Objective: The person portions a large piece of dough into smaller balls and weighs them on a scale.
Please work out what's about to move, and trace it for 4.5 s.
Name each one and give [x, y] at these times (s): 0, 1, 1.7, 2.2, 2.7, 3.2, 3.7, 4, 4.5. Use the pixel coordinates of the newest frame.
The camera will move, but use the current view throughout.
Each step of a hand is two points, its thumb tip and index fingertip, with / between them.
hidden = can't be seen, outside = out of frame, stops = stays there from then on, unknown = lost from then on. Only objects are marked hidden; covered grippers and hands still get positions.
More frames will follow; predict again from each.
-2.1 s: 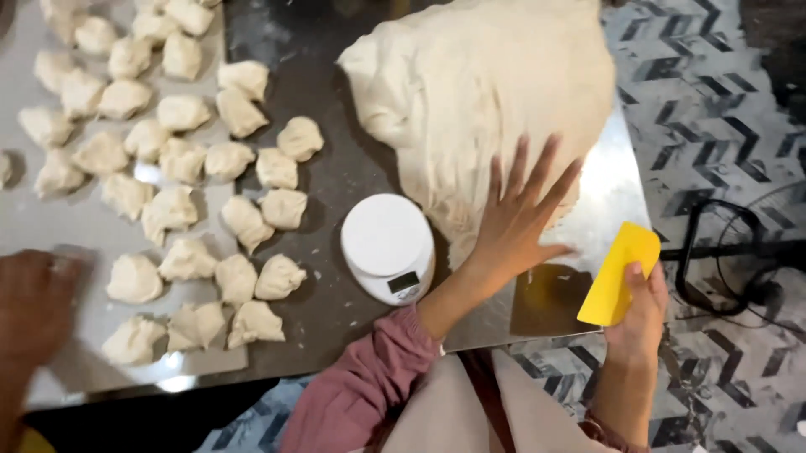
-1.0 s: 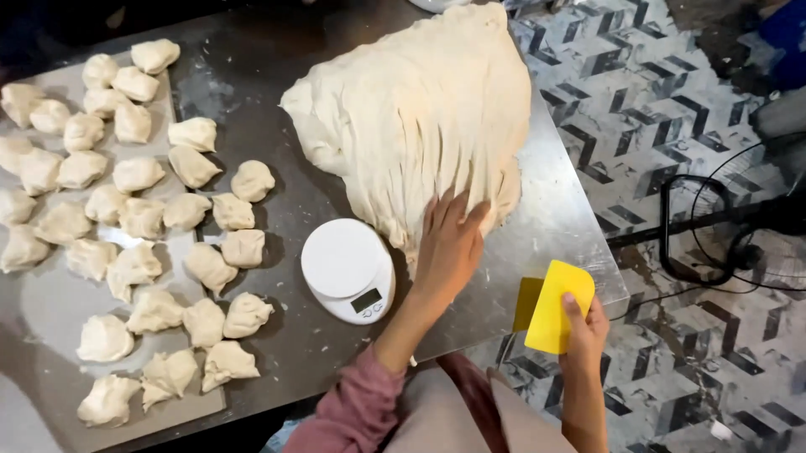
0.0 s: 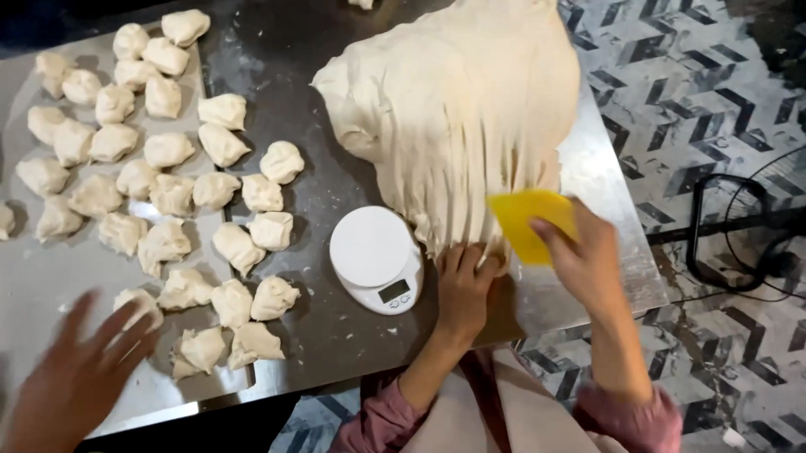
yellow dough scraper: [534, 225] [467, 226] [511, 224] [416, 280] [484, 310] [480, 305] [366, 234] [333, 231] [353, 235]
large dough mass: [456, 113] [434, 126] [436, 112] [446, 123] [433, 123] stops
small dough ball: hidden hidden hidden [435, 316] [309, 343] [370, 227] [346, 238] [331, 248] hidden
left hand: [493, 274]/[495, 256] [376, 336]/[359, 327] [463, 288]/[462, 261] [443, 341]/[439, 329] [343, 352]/[312, 335] [375, 232]/[344, 208] [353, 263]/[319, 232] [333, 266]/[326, 247] [327, 285]/[318, 269]
right hand: [533, 226]/[536, 211] [477, 232]/[487, 225] [509, 223]/[507, 213] [431, 289]/[433, 268] [484, 312]/[502, 300] [478, 301]/[498, 294] [361, 228]/[378, 207] [337, 241]/[348, 215] [342, 223]/[361, 205]

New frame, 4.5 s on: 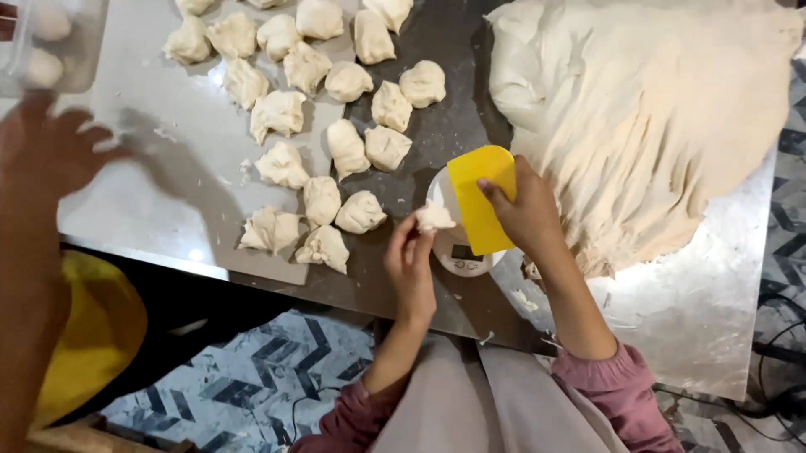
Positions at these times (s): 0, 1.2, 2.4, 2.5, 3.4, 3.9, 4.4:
yellow dough scraper: [484, 198] [705, 287] [478, 196] [489, 200] [731, 295] [687, 271] [601, 283]
left hand: [433, 234]/[429, 214] [569, 347]/[592, 310] [452, 231]/[449, 216] [440, 235]/[441, 223] [595, 305]/[621, 272] [430, 229]/[438, 211] [542, 300]/[550, 276]
right hand: [481, 181]/[506, 171] [728, 276]/[724, 260] [475, 186]/[496, 177] [488, 187]/[498, 179] [766, 294]/[769, 290] [703, 268]/[714, 260] [605, 278]/[627, 264]

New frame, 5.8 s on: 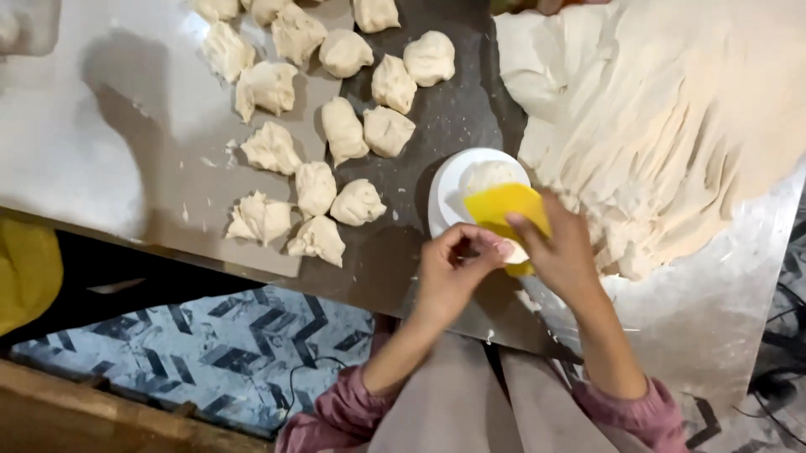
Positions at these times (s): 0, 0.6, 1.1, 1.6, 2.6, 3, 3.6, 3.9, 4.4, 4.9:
yellow dough scraper: [508, 218] [716, 328] [647, 239] [630, 232] [639, 243] [735, 353] [748, 317] [696, 250] [696, 267] [679, 326]
large dough mass: [642, 116] [642, 116] [642, 116] [642, 116] [642, 116] [642, 116] [642, 116] [652, 121] [642, 128] [649, 136]
left hand: [502, 259]/[497, 250] [623, 280]/[627, 262] [534, 327]/[535, 287] [520, 186]/[513, 151] [283, 147]/[279, 50] [638, 235]/[637, 151] [590, 265]/[594, 195] [668, 305]/[686, 256] [648, 317]/[688, 250] [637, 283]/[657, 279]
right hand: [521, 224]/[525, 212] [745, 322]/[759, 302] [665, 230]/[670, 215] [649, 224]/[656, 210] [661, 234]/[672, 218] [771, 349]/[760, 340] [758, 326]/[770, 311] [719, 273]/[715, 248] [691, 245]/[704, 233] [707, 300]/[721, 311]

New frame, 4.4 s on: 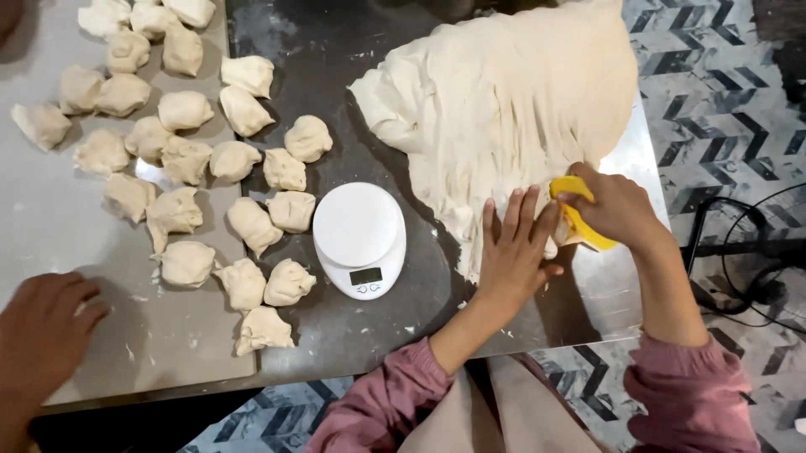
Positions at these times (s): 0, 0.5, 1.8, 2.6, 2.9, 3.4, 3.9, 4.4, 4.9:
yellow dough scraper: [579, 211] [589, 266] [589, 207] [566, 238] [571, 227] [562, 247] [536, 272] [541, 218] [504, 198]
large dough mass: [501, 116] [516, 127] [558, 110] [557, 119] [527, 123] [529, 95] [542, 104] [518, 116] [509, 116]
left hand: [559, 269]/[553, 201] [534, 244]/[545, 234] [522, 280]/[538, 254] [491, 298]/[515, 276] [456, 315]/[466, 291] [439, 310]/[440, 285] [560, 261]/[508, 192] [502, 241]/[499, 190] [496, 274]/[493, 226]
right hand: [565, 195]/[573, 181] [597, 236]/[615, 240] [602, 219]/[603, 211] [564, 218]/[586, 205] [575, 241]/[582, 228] [559, 229]/[569, 206] [533, 287]/[539, 273] [564, 233]/[561, 219] [505, 205]/[513, 194]

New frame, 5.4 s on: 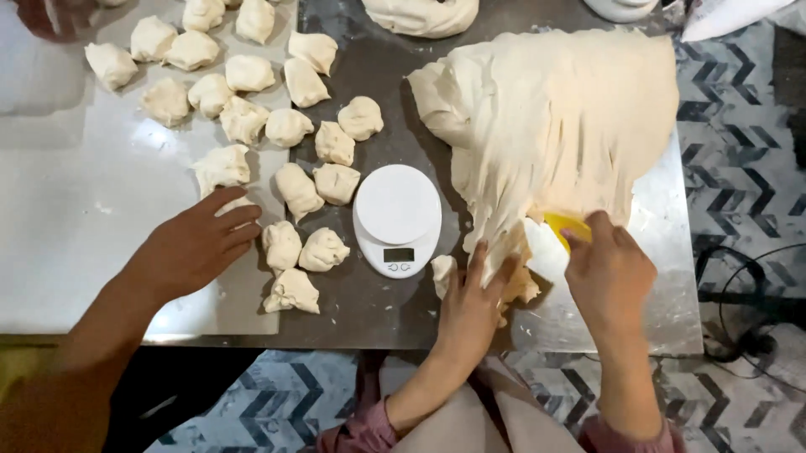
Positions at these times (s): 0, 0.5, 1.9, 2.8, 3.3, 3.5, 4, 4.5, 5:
yellow dough scraper: [568, 229] [492, 193] [492, 196] [641, 287] [708, 369] [706, 353] [632, 279] [742, 428] [693, 372]
large dough mass: [552, 126] [548, 124] [559, 119] [575, 131] stops
long dough strip: hidden hidden hidden [491, 267] [536, 300] [531, 295] [606, 299] [600, 284] [612, 297]
left hand: [493, 301]/[511, 255] [479, 310]/[501, 264] [456, 348]/[478, 305] [519, 272]/[513, 224] [601, 311]/[626, 287] [615, 306]/[644, 288] [758, 362]/outside [703, 316]/[754, 268] [652, 313]/[712, 269]
right hand: [560, 226]/[578, 221] [500, 200]/[502, 195] [502, 210]/[503, 193] [668, 269]/[665, 262] [743, 352]/[718, 355] [735, 335]/[712, 331] [644, 285]/[645, 282] [780, 427]/[773, 429] [720, 355]/[722, 360]

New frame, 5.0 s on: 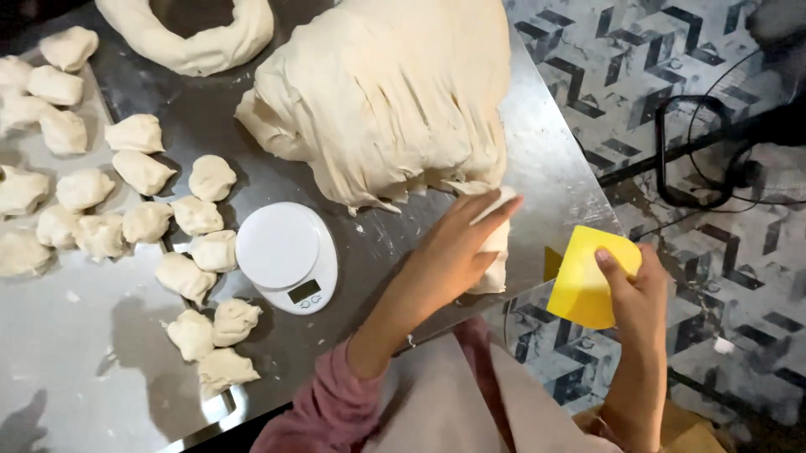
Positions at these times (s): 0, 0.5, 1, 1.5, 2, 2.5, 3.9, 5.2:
yellow dough scraper: [592, 277] [562, 224] [633, 300] [588, 285] [569, 253] [584, 184] [439, 262] [439, 278]
long dough strip: [491, 242] [496, 247] [569, 257] [540, 258] [517, 268] [503, 259] [508, 246] [505, 236]
left hand: [495, 252]/[515, 192] [575, 283]/[619, 243] outside/[760, 113] [550, 257]/[532, 206] [513, 319]/[488, 234] [448, 304]/[457, 257] [411, 296]/[410, 268] [416, 295]/[417, 272]
right hand: [604, 251]/[614, 253] [571, 244]/[569, 237] [657, 280]/[664, 288] [614, 260]/[609, 253] [601, 231]/[599, 234] [618, 162]/[608, 167] [433, 246]/[453, 239] [430, 253]/[449, 240]

